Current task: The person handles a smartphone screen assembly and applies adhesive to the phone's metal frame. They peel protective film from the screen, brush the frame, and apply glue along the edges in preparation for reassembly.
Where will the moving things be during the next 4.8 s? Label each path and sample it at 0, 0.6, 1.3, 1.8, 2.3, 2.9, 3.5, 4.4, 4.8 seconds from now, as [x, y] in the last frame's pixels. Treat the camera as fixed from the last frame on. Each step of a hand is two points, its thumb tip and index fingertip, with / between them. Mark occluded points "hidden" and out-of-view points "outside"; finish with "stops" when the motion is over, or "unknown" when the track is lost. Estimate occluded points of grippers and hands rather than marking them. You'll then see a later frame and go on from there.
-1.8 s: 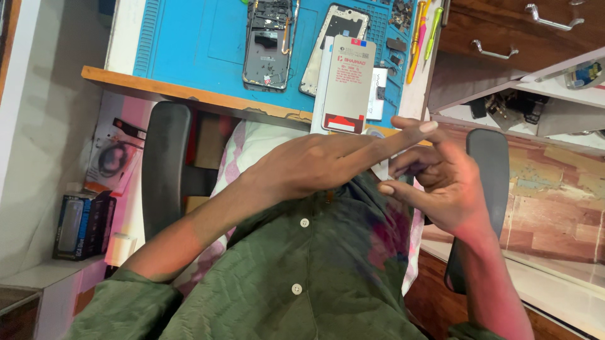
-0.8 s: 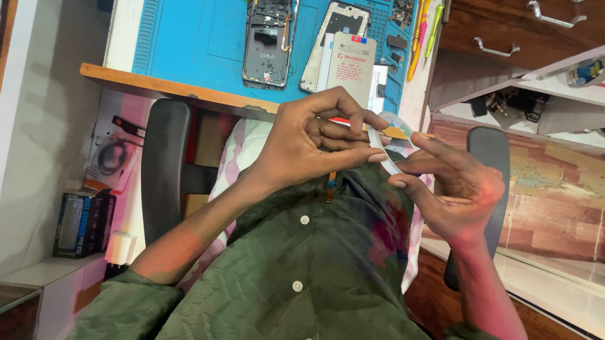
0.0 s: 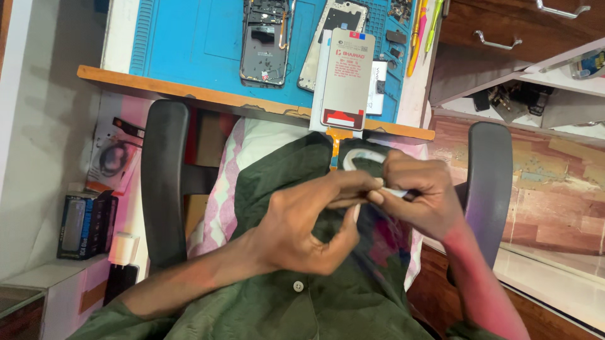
thin white adhesive tape roll: [371, 173] [494, 26] hidden hidden hidden hidden hidden hidden hidden
left hand: [354, 208]/[370, 176] [308, 168]/[330, 146] [323, 165]/[332, 150] [327, 147]/[323, 131] [330, 132]/[328, 123] [357, 133]/[355, 124] stops
right hand: [373, 196]/[399, 200] [487, 60]/[470, 74] unknown

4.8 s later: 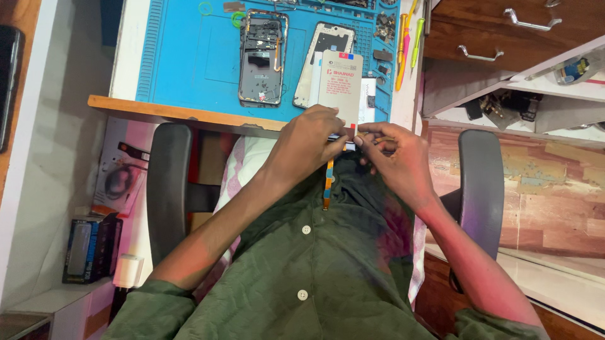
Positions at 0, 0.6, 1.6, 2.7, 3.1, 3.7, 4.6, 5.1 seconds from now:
left hand: [346, 141]/[344, 133] [343, 138]/[342, 131] [344, 139]/[341, 133] [332, 143]/[336, 122] [332, 145]/[339, 134] [322, 146]/[333, 127] [316, 117]/[316, 108] [310, 128]/[310, 119]
right hand: [358, 141]/[358, 129] [358, 142]/[357, 130] [358, 143]/[356, 129] [357, 141]/[357, 129] [357, 142]/[357, 128] [356, 143]/[357, 129] [349, 135]/[346, 115] [409, 115]/[402, 107]

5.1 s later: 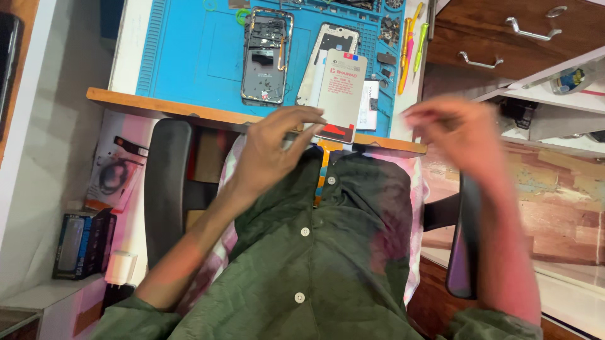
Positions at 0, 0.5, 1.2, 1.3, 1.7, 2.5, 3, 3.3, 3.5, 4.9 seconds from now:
left hand: [317, 128]/[318, 120] [325, 103]/[322, 89] [335, 113]/[319, 62] [334, 113]/[320, 61] [335, 113]/[326, 61] [335, 113]/[331, 61] [336, 113]/[334, 61] [336, 113]/[333, 61] [334, 113]/[331, 63] [330, 133]/[332, 66]
right hand: [416, 120]/[410, 112] [380, 141]/[384, 125] [338, 141]/[339, 130] [337, 138]/[341, 128] [335, 133]/[341, 124] [334, 130]/[341, 124] [335, 130]/[344, 124] [335, 131]/[344, 125] [335, 131]/[344, 125] [344, 136]/[348, 96]

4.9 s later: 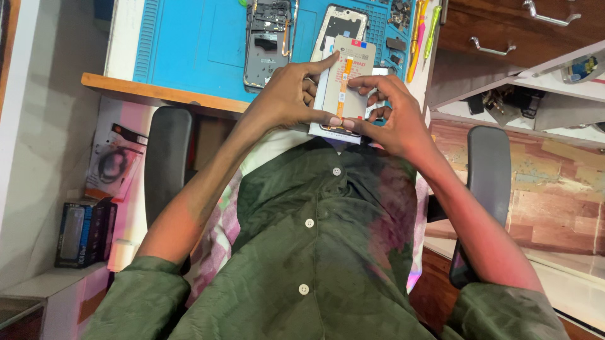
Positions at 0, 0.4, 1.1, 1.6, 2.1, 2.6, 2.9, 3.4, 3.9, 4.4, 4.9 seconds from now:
phone screen assembly with orange flex cable: [348, 85] [345, 86] [344, 87] [344, 87] [345, 89] [366, 69] [366, 66] [337, 82] [332, 110] [333, 111] [310, 77]
flat white screen packaging: [320, 90] [318, 91] [317, 91] [317, 92] [318, 90] [331, 68] [332, 60] [305, 72] [312, 90] [315, 90] [279, 59]
small red pull-tab sticker: [356, 42] [356, 42] [356, 42] [356, 42] [356, 42] [382, 10] [387, 9] [363, 25] [370, 64] [370, 66] [490, 10]
left hand: [333, 124]/[336, 55] [333, 110]/[334, 54] [331, 112]/[334, 56] [332, 112]/[334, 56] [331, 114]/[336, 55] [338, 107]/[343, 37] [342, 94]/[332, 23] [332, 87]/[327, 40] [334, 103]/[338, 59] [337, 103]/[341, 64] [308, 63]/[305, 31]
right hand: [347, 127]/[352, 87] [341, 128]/[350, 82] [331, 127]/[347, 80] [333, 121]/[343, 80] [335, 134]/[354, 66] [353, 128]/[359, 86] [351, 123]/[350, 94] [378, 49]/[393, 23] [380, 76]/[381, 60] [379, 70]/[382, 63] [497, 11]/[499, 12]

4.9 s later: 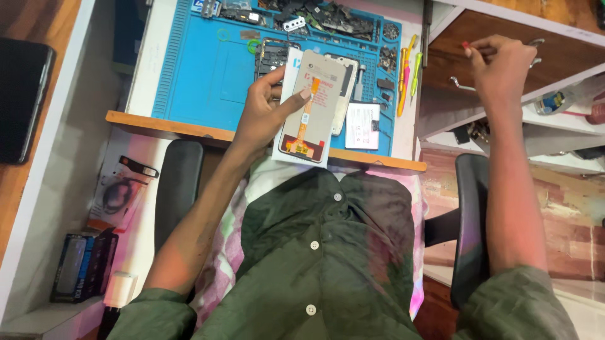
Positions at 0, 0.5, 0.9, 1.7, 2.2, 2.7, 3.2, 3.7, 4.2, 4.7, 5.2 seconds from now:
phone screen assembly with orange flex cable: [313, 108] [279, 85] [219, 63] [214, 63] stops
flat white screen packaging: [287, 93] [251, 77] [197, 42] [187, 63] stops
silver phone frame with black patch: [345, 93] [345, 93] [345, 93] [333, 92] [328, 84] [331, 84] [322, 70] [305, 97] [315, 119] stops
small dark scraper blade: hidden hidden hidden hidden hidden hidden [388, 80] [408, 30] [318, 87] [310, 97] [306, 100]
left hand: [309, 94]/[305, 67] [269, 75]/[262, 50] [210, 49]/[191, 16] [336, 119]/[329, 74] [346, 125]/[331, 64] [332, 122]/[334, 58] [338, 106]/[308, 41] [317, 80]/[333, 60] [353, 159]/[336, 67] [353, 157]/[338, 64] [352, 158]/[338, 70]
right hand: [471, 47]/[474, 47] [504, 41]/[505, 43] [459, 30]/[462, 33] [354, 101]/[364, 84] [343, 90]/[353, 89] [468, 45]/[467, 54] [385, 90]/[388, 77] [410, 34]/[412, 30] [326, 97]/[328, 81] [321, 106]/[323, 89] [315, 110]/[319, 92]

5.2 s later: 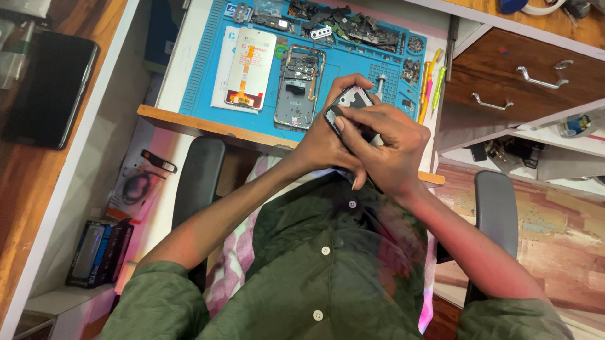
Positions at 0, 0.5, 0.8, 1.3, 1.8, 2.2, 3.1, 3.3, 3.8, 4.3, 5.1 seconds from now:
silver phone frame with black patch: [354, 130] [356, 130] [365, 168] [350, 157] [345, 157] [325, 135] [315, 140] [324, 137] [327, 116] [366, 173] [344, 166]
small dark scraper blade: [335, 111] [332, 113] [333, 113] [343, 100] [336, 116] [294, 184] [385, 118] hidden hidden hidden hidden
left hand: [373, 170]/[365, 84] [369, 174]/[364, 87] [363, 163]/[372, 101] [320, 95]/[367, 103] [316, 85]/[363, 106] [315, 66]/[347, 98] [307, 62]/[345, 97] [303, 54]/[350, 86] [221, 79]/[286, 44] [275, 98]/[380, 135] [256, 130]/[373, 109]
right hand: [342, 121]/[348, 105] [342, 122]/[343, 107] [342, 119]/[341, 102] [349, 111]/[349, 93] [342, 126]/[340, 112] [308, 192]/[304, 181] [391, 119]/[379, 113] [425, 98]/[411, 103] [400, 177]/[399, 160] [477, 171]/[460, 183] [457, 179]/[448, 194]

